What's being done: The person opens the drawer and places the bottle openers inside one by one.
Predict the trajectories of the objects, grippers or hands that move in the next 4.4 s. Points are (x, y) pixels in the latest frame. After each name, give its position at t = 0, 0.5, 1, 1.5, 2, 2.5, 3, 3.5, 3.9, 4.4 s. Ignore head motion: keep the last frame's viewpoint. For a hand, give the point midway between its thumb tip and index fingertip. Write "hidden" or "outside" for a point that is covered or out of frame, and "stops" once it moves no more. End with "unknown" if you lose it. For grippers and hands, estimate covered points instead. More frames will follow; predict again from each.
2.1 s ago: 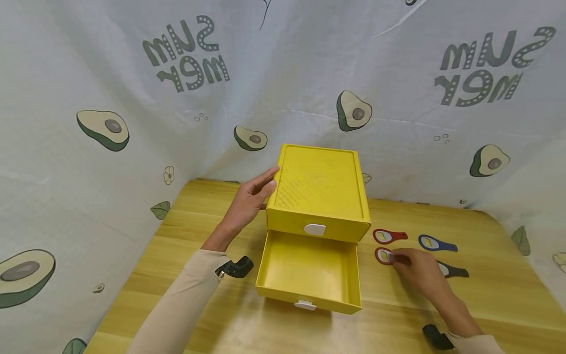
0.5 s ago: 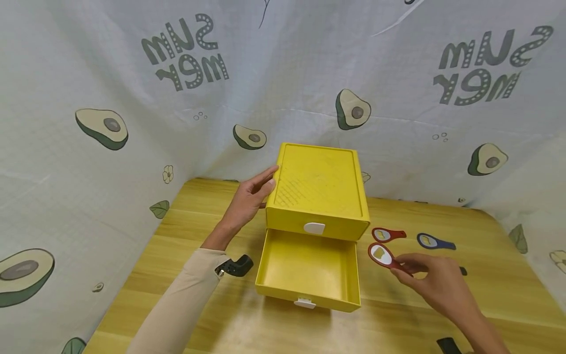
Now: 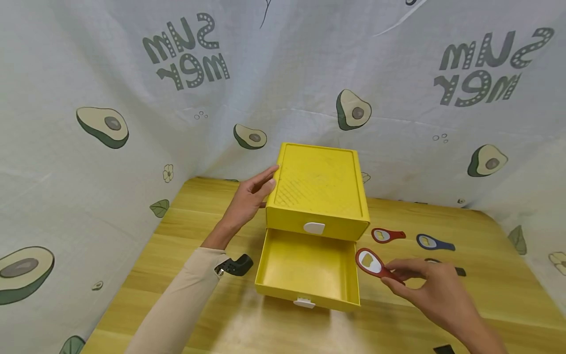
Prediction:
red bottle opener: (378, 266) (355, 271) (322, 269) (303, 269) (292, 271) stops
right hand: (395, 279) (372, 284) (338, 281) (317, 278) (310, 278) (309, 271) (346, 270) (390, 253) (423, 246) (455, 260)

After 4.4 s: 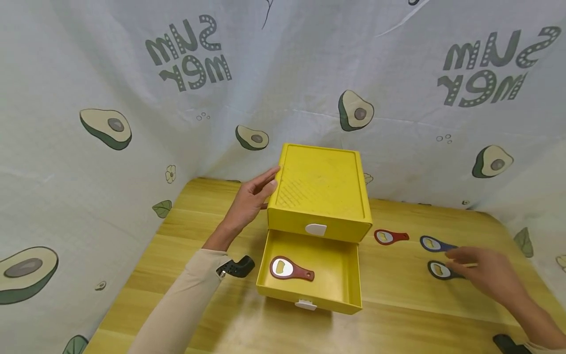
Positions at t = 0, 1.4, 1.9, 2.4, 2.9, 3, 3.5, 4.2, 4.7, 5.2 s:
black bottle opener: (445, 271) (438, 273) (426, 261) (407, 256) (391, 262) (387, 264) (361, 264) (324, 261) stops
right hand: (459, 262) (455, 281) (444, 272) (426, 270) (411, 275) (407, 278) (379, 280) (340, 272) stops

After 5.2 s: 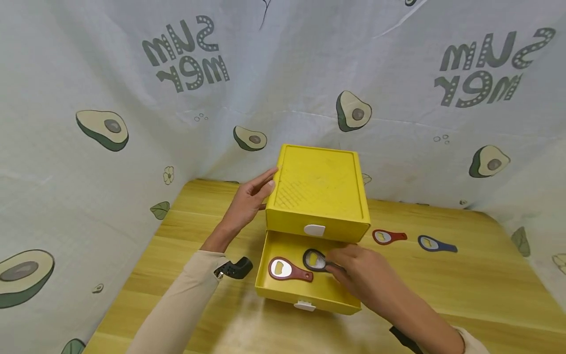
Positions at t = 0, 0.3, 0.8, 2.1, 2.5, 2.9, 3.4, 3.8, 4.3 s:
yellow drawer with white handle: (308, 273) (308, 273) (308, 273) (310, 258) (310, 250) (311, 247) stops
right hand: (336, 272) (342, 294) (329, 334) (326, 288) (327, 270) (328, 257) (328, 255) (328, 260) (324, 265)

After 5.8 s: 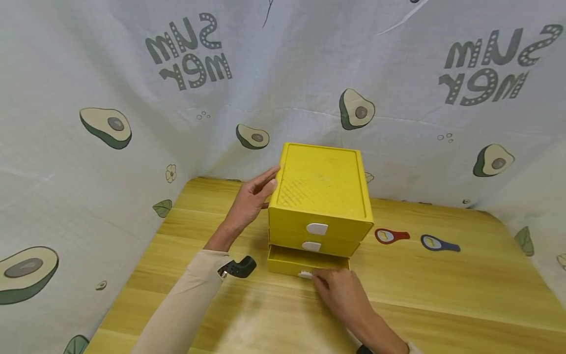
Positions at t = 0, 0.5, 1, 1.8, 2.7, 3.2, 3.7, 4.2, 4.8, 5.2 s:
yellow drawer with white handle: (309, 265) (308, 269) (308, 273) (307, 280) stops
right hand: (324, 281) (322, 295) (321, 301) (321, 321) (329, 321) (366, 286) (392, 256) (408, 244) (409, 238) (409, 246)

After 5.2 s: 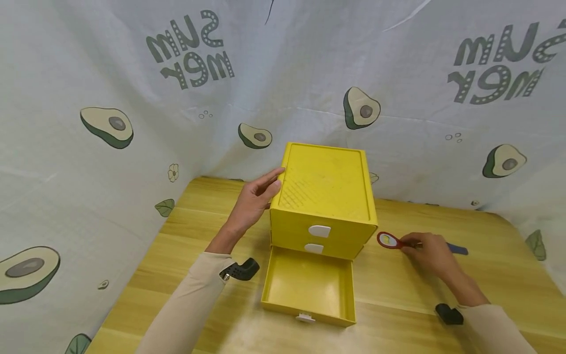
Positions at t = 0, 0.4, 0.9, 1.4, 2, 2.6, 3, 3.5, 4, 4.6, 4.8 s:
red bottle opener: (394, 242) (394, 245) (398, 247) (392, 254) (364, 283) (327, 285) (311, 283) (297, 287) (292, 288) stops
right hand: (415, 249) (414, 252) (418, 256) (413, 265) (384, 291) (346, 292) (328, 290) (313, 295) (329, 292) (379, 279) (402, 267)

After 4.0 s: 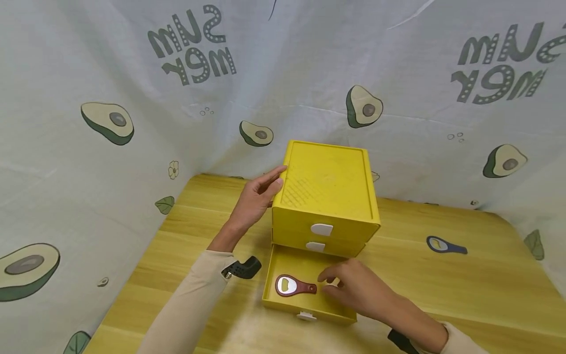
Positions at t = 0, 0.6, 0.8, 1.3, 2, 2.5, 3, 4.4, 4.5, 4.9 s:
blue bottle opener: (445, 246) (445, 246) (445, 246) (445, 246) (437, 245) (436, 252) (427, 254) (344, 277) (339, 277) (322, 272)
right hand: (331, 290) (381, 278) (403, 266) (438, 254) (463, 253) (461, 260) (457, 265) (384, 293) (376, 294) (354, 288)

